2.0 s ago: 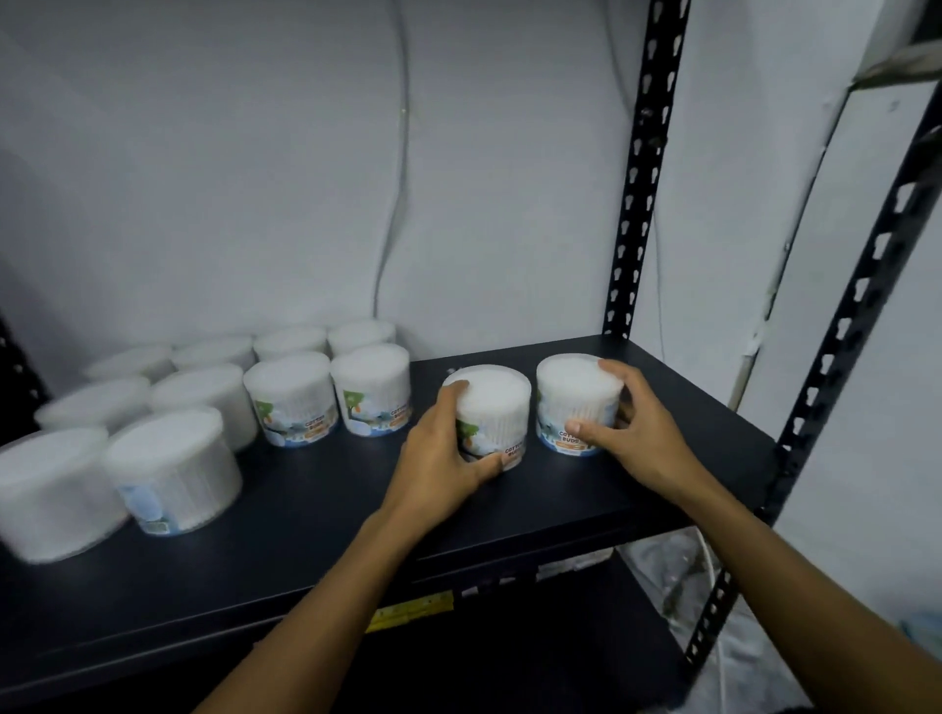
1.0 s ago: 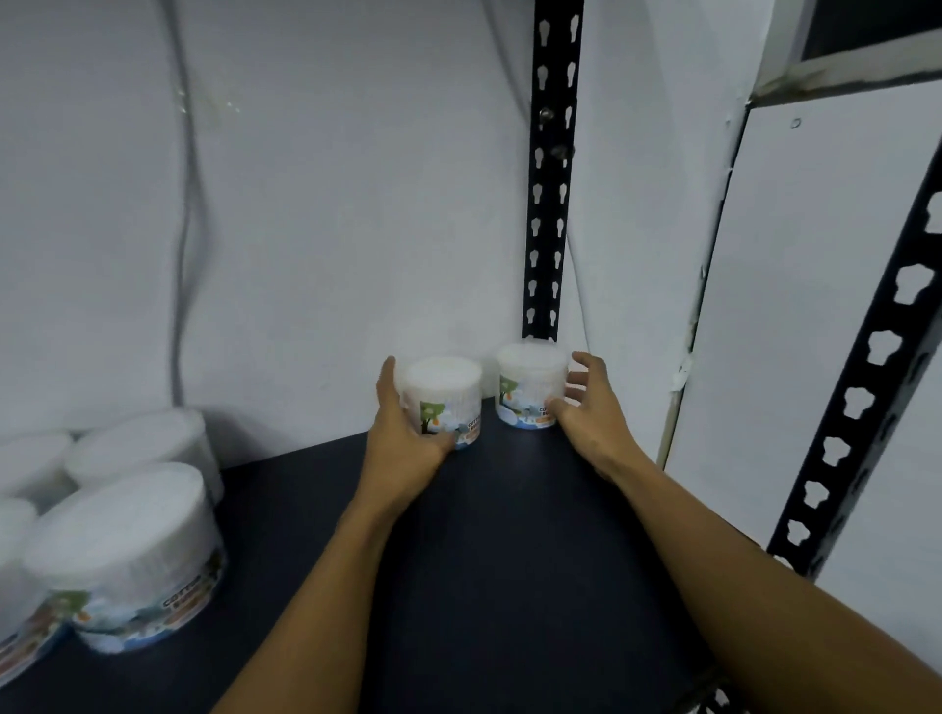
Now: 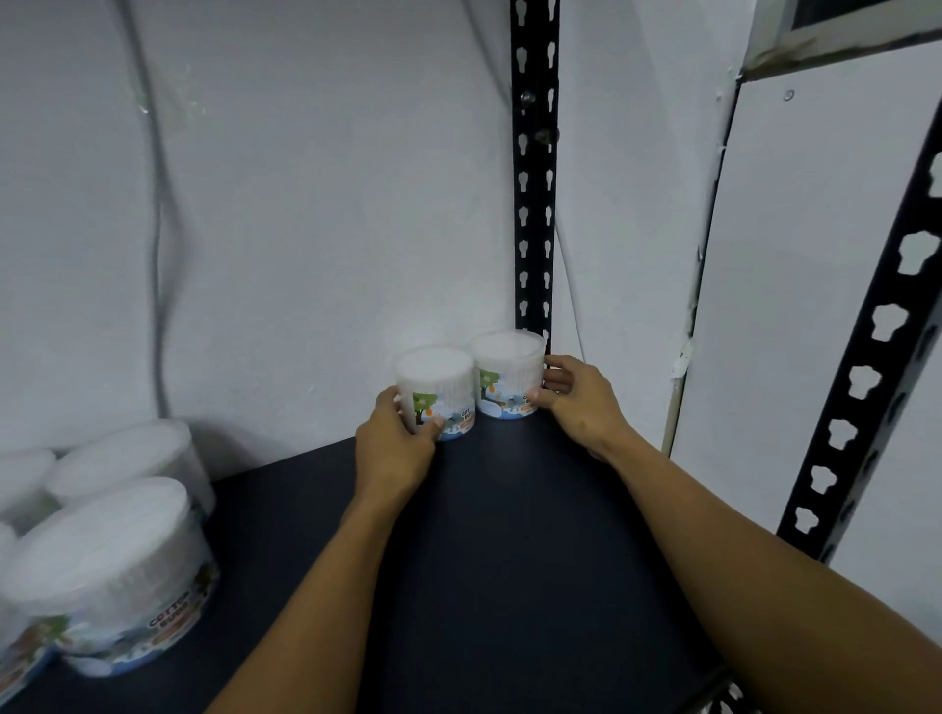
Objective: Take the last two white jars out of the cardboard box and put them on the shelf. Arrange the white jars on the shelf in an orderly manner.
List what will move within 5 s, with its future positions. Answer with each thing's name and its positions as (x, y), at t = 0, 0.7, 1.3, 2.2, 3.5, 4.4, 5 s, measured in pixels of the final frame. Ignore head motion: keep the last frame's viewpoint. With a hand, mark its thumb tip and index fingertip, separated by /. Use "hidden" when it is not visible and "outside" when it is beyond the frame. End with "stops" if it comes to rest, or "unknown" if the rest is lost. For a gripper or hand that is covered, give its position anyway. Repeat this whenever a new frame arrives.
white cotton bud jar: (15, 626) (15, 626) (15, 626) (15, 626) outside (372, 507) (466, 431)
white cotton bud jar: (113, 574) (113, 574) (113, 574) (113, 574) (154, 590) (495, 492) (554, 412)
left hand: (440, 415)/(406, 387) (438, 416)/(413, 390) (417, 432)/(378, 402) outside outside (391, 582)/(319, 505) (514, 465)/(432, 433)
right hand: (529, 397)/(540, 359) (518, 395)/(530, 358) (536, 417)/(555, 382) outside/(289, 630) (86, 697)/(191, 532) (485, 554)/(527, 451) (550, 447)/(577, 381)

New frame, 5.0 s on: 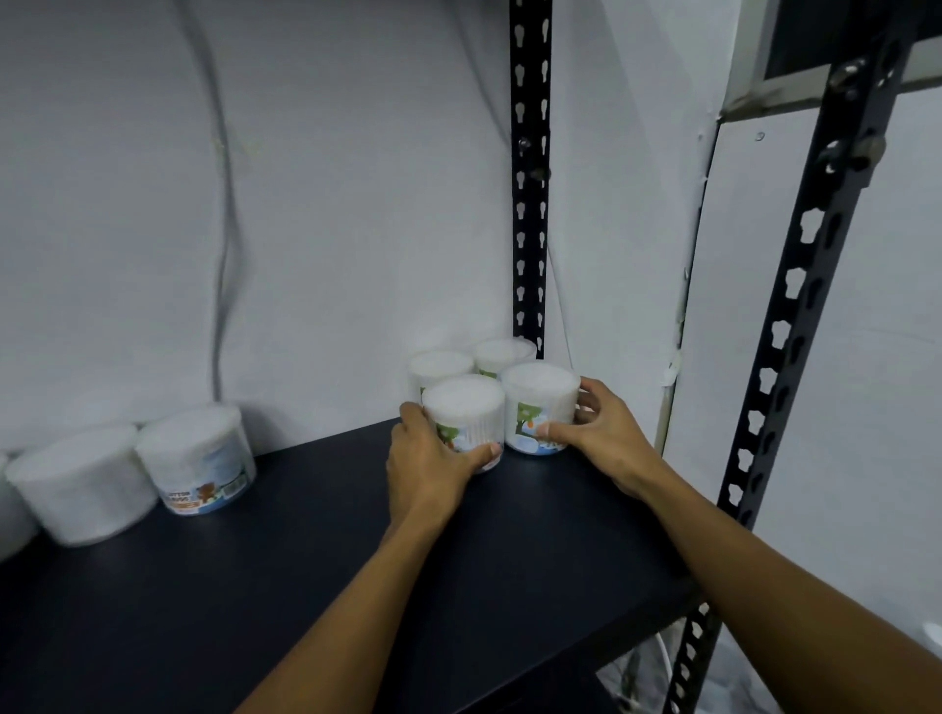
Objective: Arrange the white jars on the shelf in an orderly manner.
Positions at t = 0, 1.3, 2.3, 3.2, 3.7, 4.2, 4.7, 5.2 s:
white cotton bud jar: (85, 483) (85, 483) (85, 483) (85, 483) (82, 471) (139, 466) (149, 464) (155, 461)
white cotton bud jar: (197, 458) (197, 458) (197, 458) (197, 458) (191, 458) (263, 438) stops
left hand: (502, 446)/(436, 419) (471, 456)/(441, 408) (474, 458)/(437, 404) (120, 517)/(91, 491) (134, 472)/(18, 487) (140, 479)/(81, 450) (166, 471)/(98, 436) (135, 479)/(109, 448)
right hand: (533, 433)/(560, 381) (578, 418)/(573, 383) (577, 419)/(591, 386) (380, 513)/(383, 492) (162, 497)/(219, 415) (282, 453)/(306, 384) (274, 448)/(274, 403) (266, 459)/(274, 402)

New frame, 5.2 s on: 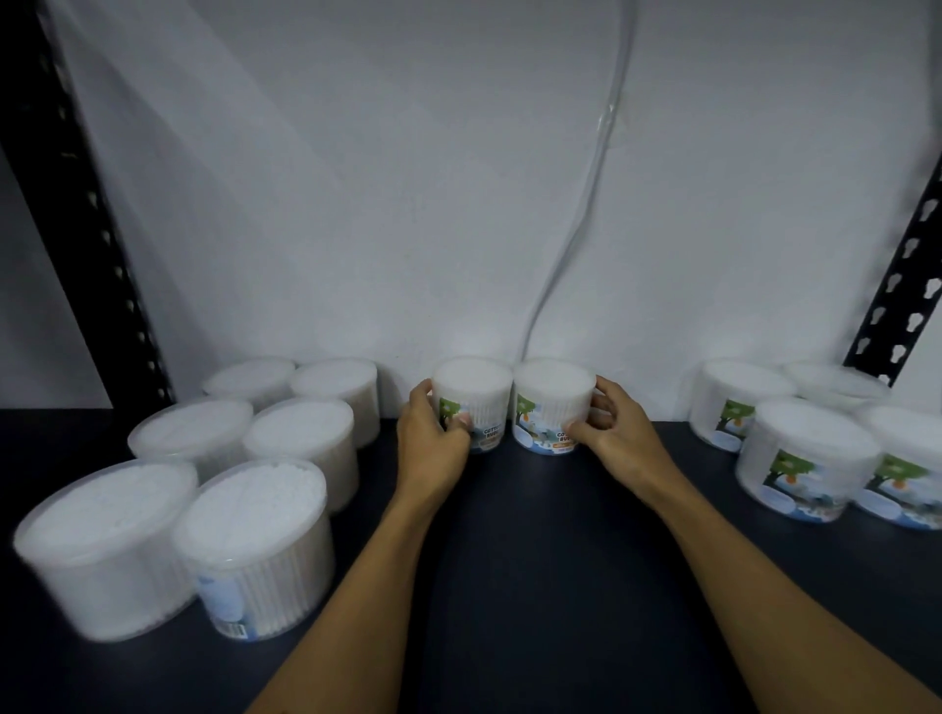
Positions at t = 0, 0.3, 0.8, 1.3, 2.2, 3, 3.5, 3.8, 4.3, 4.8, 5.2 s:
white cotton bud jar: (473, 402) (476, 406) (517, 414) (570, 409) (584, 405) stops
white cotton bud jar: (553, 405) (557, 404) (600, 416) (655, 412) (664, 403) (663, 402) (664, 402) (666, 403) (665, 403) (673, 406) (673, 406)
left hand: (462, 414)/(443, 380) (492, 424)/(443, 385) (516, 454)/(489, 400) (582, 445)/(542, 398) (593, 433)/(552, 395) (592, 431)/(552, 395) (591, 431)/(551, 394) (592, 430)/(550, 393) (590, 430)/(548, 391) (554, 466)/(528, 433) (454, 600)/(454, 599)
right hand: (566, 429)/(576, 376) (552, 428)/(580, 373) (589, 438)/(618, 407) (636, 431)/(670, 414) (643, 431)/(684, 411) (651, 431)/(702, 404) (649, 428)/(702, 395) (651, 428)/(708, 396) (652, 427)/(704, 395) (657, 469)/(666, 443) (615, 566)/(614, 533)

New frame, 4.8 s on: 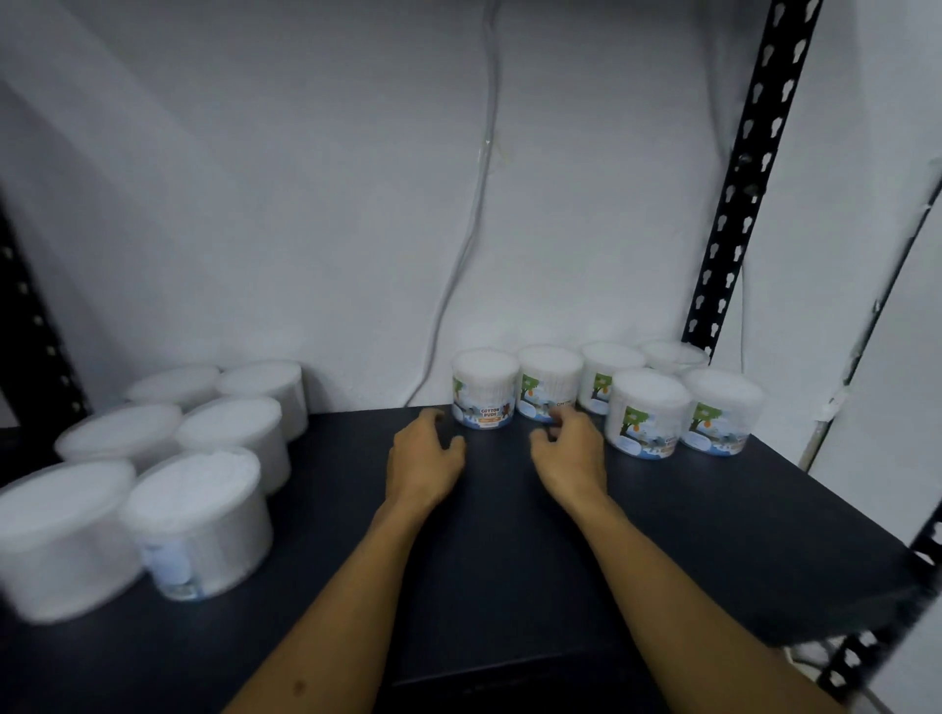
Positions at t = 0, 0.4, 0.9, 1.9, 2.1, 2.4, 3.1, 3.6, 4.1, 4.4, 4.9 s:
white cotton bud jar: (62, 539) (62, 539) (62, 539) (337, 493) (387, 471) (412, 462) (406, 440) (412, 440) (494, 434) (507, 425) (508, 427)
white cotton bud jar: (199, 523) (199, 523) (199, 523) (441, 474) (482, 471) (502, 451) (523, 436) (529, 432) (568, 429) (580, 422) (579, 419)
left hand: (459, 435)/(439, 412) (375, 540)/(376, 541) (43, 619)/outside (353, 520)/(304, 460) (394, 509)/(387, 450) (439, 485)/(402, 436) (400, 477)/(391, 418) (405, 474)/(394, 422) (484, 457)/(481, 414) (499, 445)/(496, 406) (497, 447)/(484, 398)
right hand: (540, 430)/(548, 409) (502, 501)/(503, 479) (206, 581)/(299, 489) (500, 509)/(472, 454) (510, 485)/(516, 435) (506, 465)/(534, 418) (567, 432)/(557, 411) (542, 442)/(549, 415) (584, 435)/(583, 411) (601, 430)/(598, 406) (629, 439)/(614, 400)

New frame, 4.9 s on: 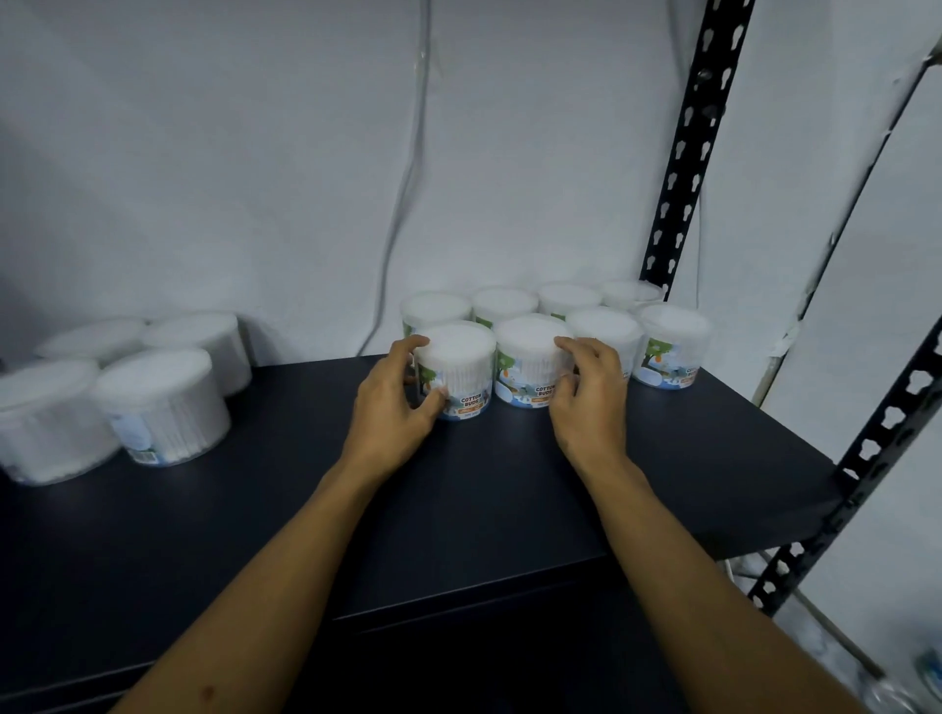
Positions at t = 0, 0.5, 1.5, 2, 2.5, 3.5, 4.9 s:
white cotton bud jar: (52, 421) (52, 421) (52, 421) (52, 421) (52, 421) (80, 428) (105, 428)
white cotton bud jar: (163, 405) (163, 405) (163, 405) (163, 405) (163, 405) (196, 413) (234, 398)
left hand: (444, 389)/(429, 340) (443, 391)/(426, 345) (439, 395)/(407, 335) (345, 454)/(337, 399) (32, 487)/outside (18, 505)/outside (65, 467)/(28, 396)
right hand: (577, 376)/(563, 337) (569, 378)/(563, 335) (569, 384)/(569, 348) (461, 452)/(450, 422) (212, 481)/(189, 423) (228, 443)/(209, 374) (256, 431)/(245, 362)

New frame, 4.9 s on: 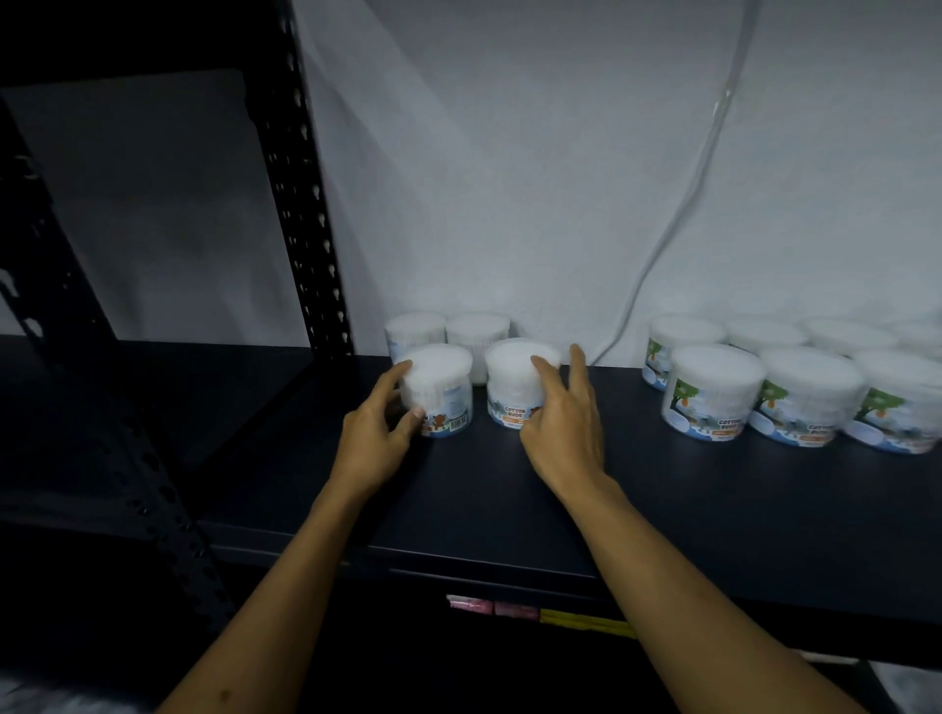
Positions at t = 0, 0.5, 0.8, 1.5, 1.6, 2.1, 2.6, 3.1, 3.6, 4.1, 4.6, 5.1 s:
white cotton bud jar: (437, 389) (495, 381) (535, 364) (545, 354) stops
white cotton bud jar: (521, 383) (564, 373) (604, 363) (612, 351) stops
left hand: (419, 411)/(407, 357) (487, 402)/(467, 352) (532, 376)/(513, 335) (531, 371)/(517, 327) (532, 374)/(518, 327) (535, 374)/(521, 336) (527, 377)/(517, 354) (526, 380)/(517, 357) (522, 374)/(519, 359) (453, 386)/(456, 382) (431, 374)/(404, 316) (416, 372)/(398, 328)
right hand: (538, 412)/(537, 355) (584, 416)/(578, 356) (604, 415)/(611, 343) (600, 404)/(609, 336) (598, 403)/(615, 336) (593, 409)/(620, 336) (594, 412)/(621, 335) (592, 411)/(625, 342) (580, 418)/(593, 428) (543, 427)/(533, 413) (478, 396)/(463, 339) (464, 385)/(459, 332)

